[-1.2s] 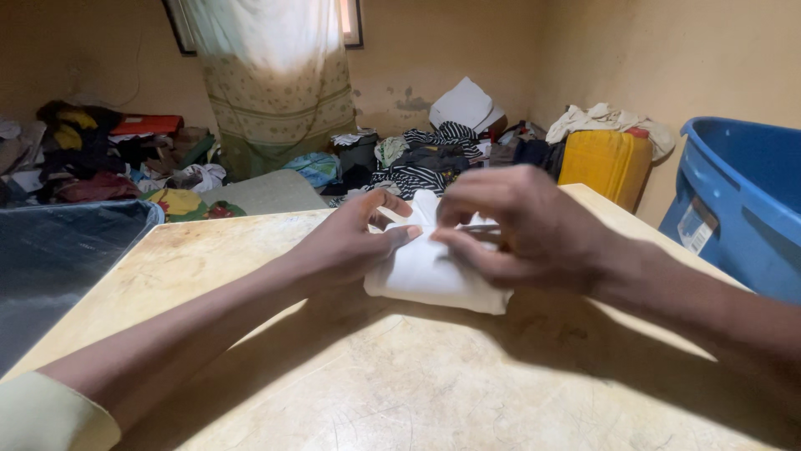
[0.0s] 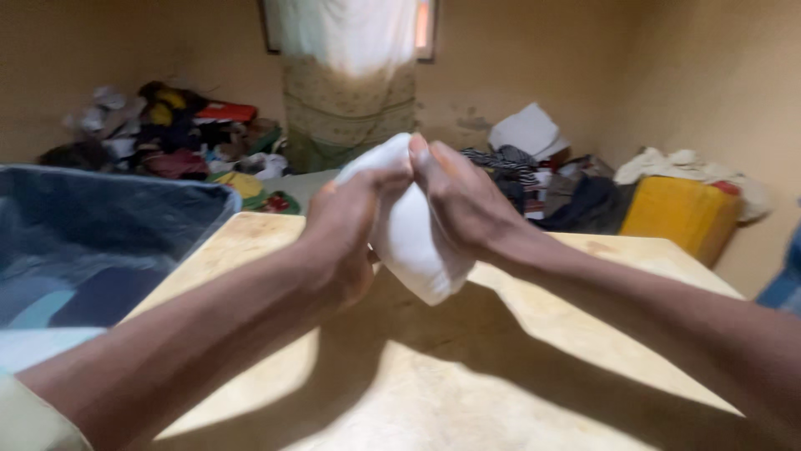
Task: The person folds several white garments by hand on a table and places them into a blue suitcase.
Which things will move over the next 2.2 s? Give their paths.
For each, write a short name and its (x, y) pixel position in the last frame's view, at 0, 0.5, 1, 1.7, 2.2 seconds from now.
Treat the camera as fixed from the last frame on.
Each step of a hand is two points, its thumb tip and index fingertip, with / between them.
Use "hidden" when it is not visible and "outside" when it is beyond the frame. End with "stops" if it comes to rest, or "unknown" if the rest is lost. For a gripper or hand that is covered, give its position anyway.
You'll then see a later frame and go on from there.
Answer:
folded white garment: (411, 223) (149, 205) outside outside outside
left hand: (406, 164)/(393, 172) (127, 124)/(152, 134) outside outside outside
right hand: (414, 144)/(407, 178) (148, 120)/(172, 177) outside outside outside

